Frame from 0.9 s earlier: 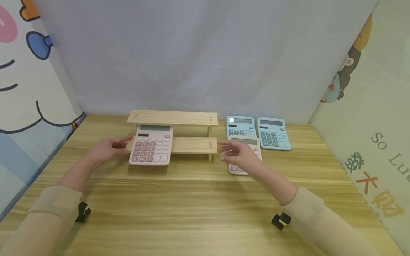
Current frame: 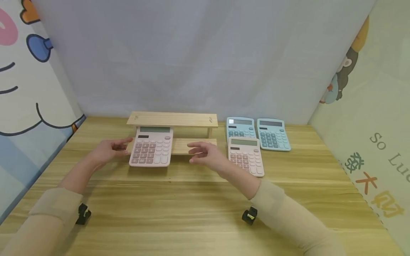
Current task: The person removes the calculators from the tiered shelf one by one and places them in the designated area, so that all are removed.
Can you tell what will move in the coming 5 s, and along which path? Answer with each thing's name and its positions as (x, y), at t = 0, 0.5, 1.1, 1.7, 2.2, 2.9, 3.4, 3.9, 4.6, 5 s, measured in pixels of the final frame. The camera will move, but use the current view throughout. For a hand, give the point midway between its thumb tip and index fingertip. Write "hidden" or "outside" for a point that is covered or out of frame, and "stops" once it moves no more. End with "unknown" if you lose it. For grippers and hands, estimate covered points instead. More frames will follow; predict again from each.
pink calculator: (151, 146) (151, 146) (151, 146) (152, 147) (153, 148) (156, 151) (161, 152) (171, 150) (191, 145) (206, 142)
right hand: (188, 152) (177, 154) (168, 154) (166, 154) (169, 156) (172, 160) (177, 159) (187, 157) (207, 152) (221, 151)

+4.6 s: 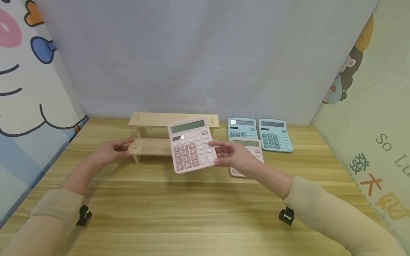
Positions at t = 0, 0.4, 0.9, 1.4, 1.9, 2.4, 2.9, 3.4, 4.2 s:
pink calculator: (192, 145) (207, 143) (229, 139) (258, 140) (278, 147) (286, 153) (284, 155) (282, 157) (280, 158)
right hand: (208, 152) (222, 151) (243, 149) (270, 151) (288, 158) (294, 162) (293, 162) (290, 162) (287, 166)

